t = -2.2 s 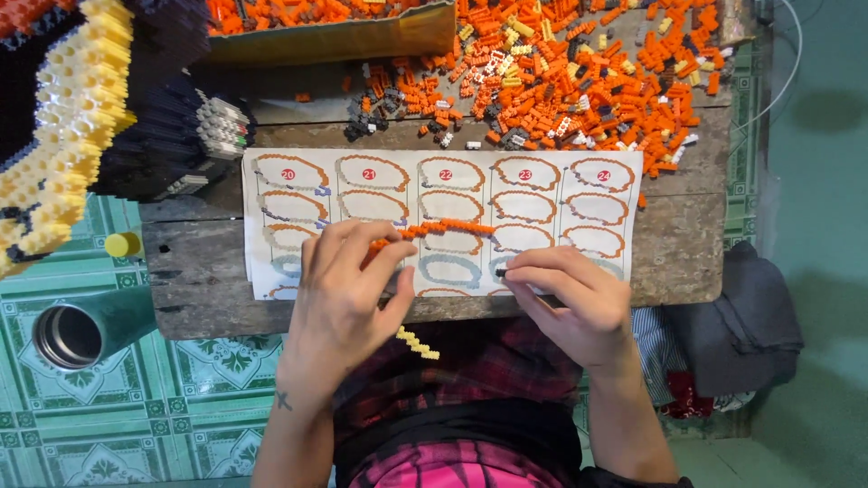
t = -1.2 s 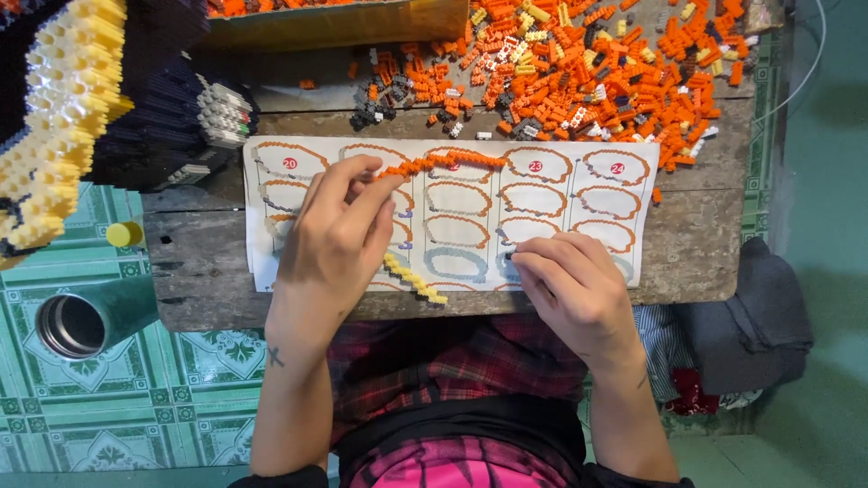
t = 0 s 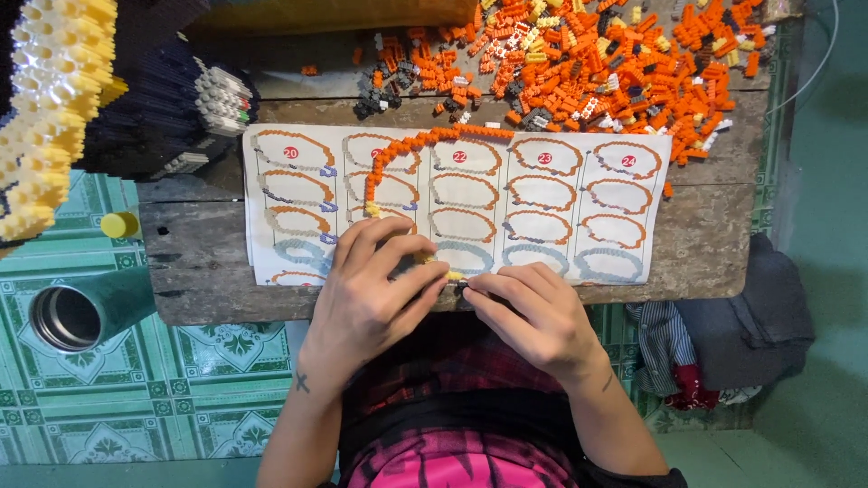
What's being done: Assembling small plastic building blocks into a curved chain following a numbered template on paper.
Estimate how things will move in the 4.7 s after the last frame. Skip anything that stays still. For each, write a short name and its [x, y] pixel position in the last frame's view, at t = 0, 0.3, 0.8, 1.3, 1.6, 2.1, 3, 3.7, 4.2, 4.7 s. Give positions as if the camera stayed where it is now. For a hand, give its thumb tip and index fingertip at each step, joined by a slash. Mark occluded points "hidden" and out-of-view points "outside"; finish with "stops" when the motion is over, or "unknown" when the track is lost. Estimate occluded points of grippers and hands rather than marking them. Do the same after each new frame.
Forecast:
left hand: [439, 275]/[441, 267] [439, 276]/[441, 267] [439, 276]/[441, 267] [438, 276]/[440, 267] [439, 276]/[441, 267] [338, 247]/[343, 219] [450, 269]/[416, 183] [467, 280]/[435, 186] [458, 283]/[432, 199] [449, 288]/[433, 214]
right hand: [473, 298]/[471, 292] [469, 294]/[469, 289] [465, 287]/[466, 289] [466, 287]/[473, 292] [463, 286]/[467, 289] [475, 289]/[472, 278] [485, 286]/[482, 272] [527, 255]/[521, 235] [562, 106]/[569, 99] [531, 50]/[544, 50]

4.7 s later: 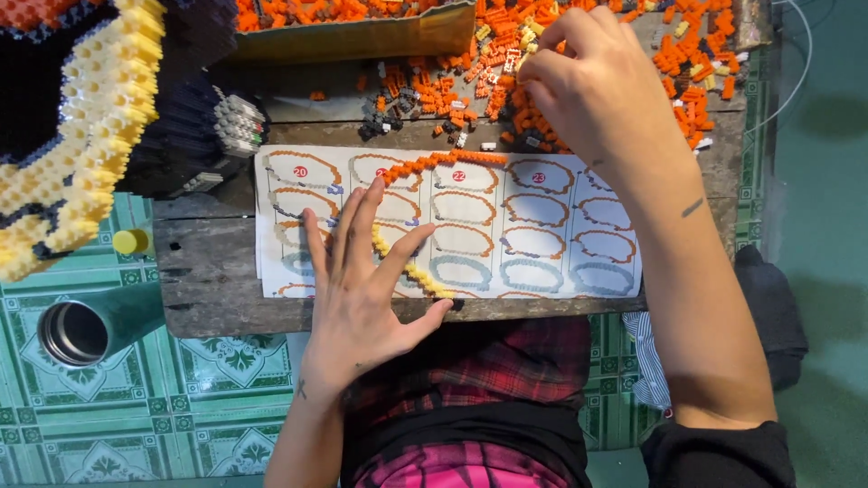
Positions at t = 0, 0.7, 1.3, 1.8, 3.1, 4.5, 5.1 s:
small yellow block: hidden hidden hidden [502, 259] [459, 296] stops
right hand: [523, 75]/[535, 75] [545, 75]/[538, 73] [514, 270]/[514, 258] [508, 265]/[508, 261] [471, 295]/[472, 304] [469, 295]/[471, 304] [469, 303]/[467, 298]

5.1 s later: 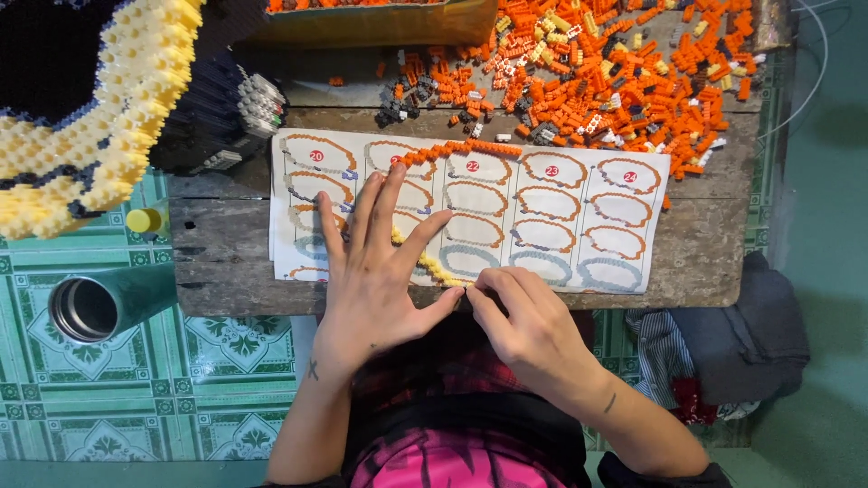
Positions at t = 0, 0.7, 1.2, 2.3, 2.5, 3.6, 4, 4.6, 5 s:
small yellow block: hidden [536, 57] hidden [497, 268] [497, 269] [494, 275] [490, 278] [484, 282] [480, 281]
left hand: [461, 287]/[449, 214] [459, 288]/[447, 218] [463, 290]/[433, 194] [454, 270]/[441, 201] [454, 269]/[442, 203] [448, 270]/[437, 211] [470, 282]/[452, 218] stops
right hand: [478, 291]/[476, 286] [543, 53]/[541, 50] [570, 123]/[563, 124] [510, 273]/[505, 271] [509, 273]/[507, 271] [508, 276]/[503, 277] [499, 280]/[500, 276] [493, 280]/[491, 281] [491, 279]/[491, 282]

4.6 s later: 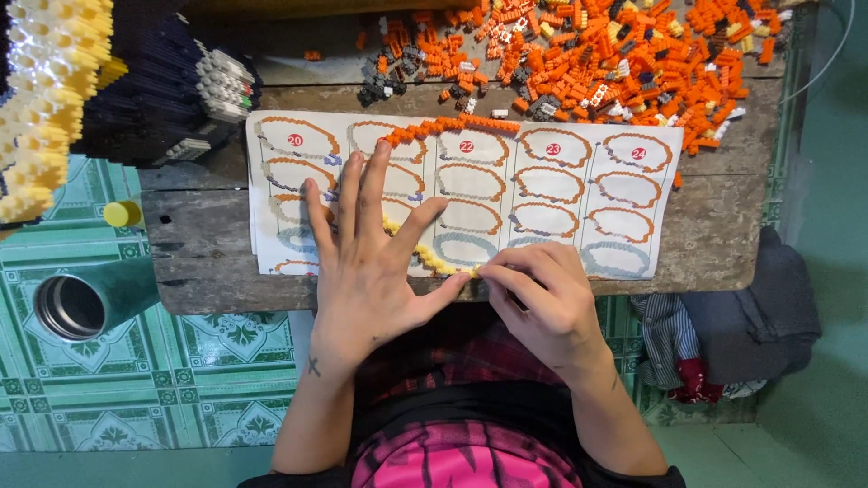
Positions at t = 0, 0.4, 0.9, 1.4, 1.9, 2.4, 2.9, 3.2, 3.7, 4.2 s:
right hand: [488, 270]/[486, 271] [486, 269]/[486, 272] [486, 269]/[485, 272] [487, 275]/[482, 273] [489, 273]/[489, 274] [511, 261]/[514, 249] [547, 21]/[556, 18] [560, 27]/[577, 39] [576, 101]/[569, 115] [523, 256]/[522, 249]

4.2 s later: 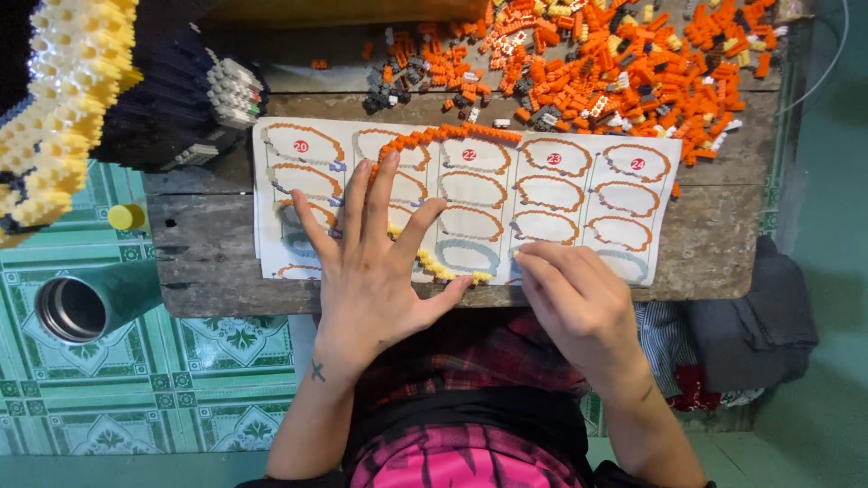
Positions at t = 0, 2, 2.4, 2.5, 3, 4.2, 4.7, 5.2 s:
curved orange and yellow block chain: [389, 150] [393, 146] [393, 148] [393, 146] [394, 146] [376, 166] stops
small yellow block: [517, 252] [491, 272] stops
small yellow block: hidden hidden hidden hidden hidden [520, 247] [510, 258] [508, 262]
left hand: [471, 275]/[441, 206] [474, 282]/[440, 196] [469, 279]/[429, 189] [467, 278]/[429, 189] [464, 278]/[430, 189] [408, 229]/[386, 175] [411, 240]/[396, 176] [440, 277]/[440, 264]

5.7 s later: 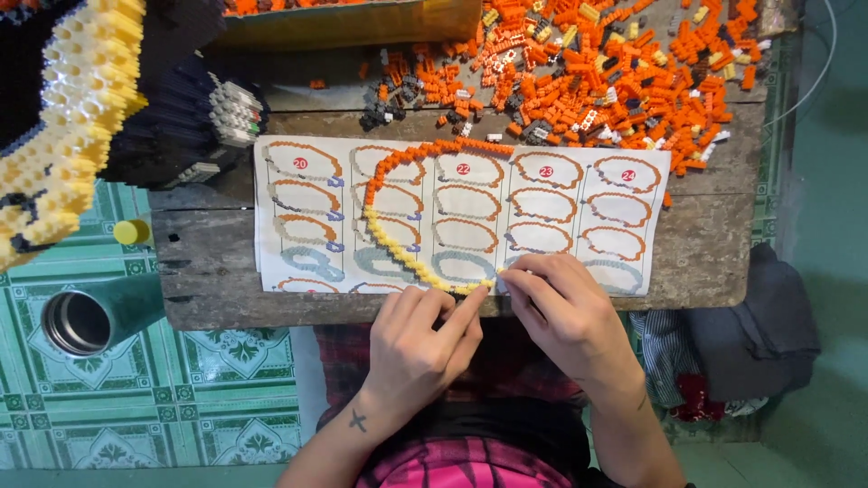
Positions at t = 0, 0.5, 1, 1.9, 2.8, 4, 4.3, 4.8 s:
left hand: [471, 307]/[487, 288] [467, 303]/[483, 281] [468, 301]/[484, 282] [468, 299]/[485, 280] [471, 299]/[483, 281] [484, 286]/[482, 275] [448, 281]/[444, 276] [480, 300]/[481, 285]
right hand: [512, 280]/[507, 275] [511, 280]/[507, 277] [506, 281]/[501, 279] [505, 282]/[502, 282] [504, 287]/[496, 280] [505, 285]/[501, 279] [508, 282]/[497, 279] [523, 247]/[523, 230]

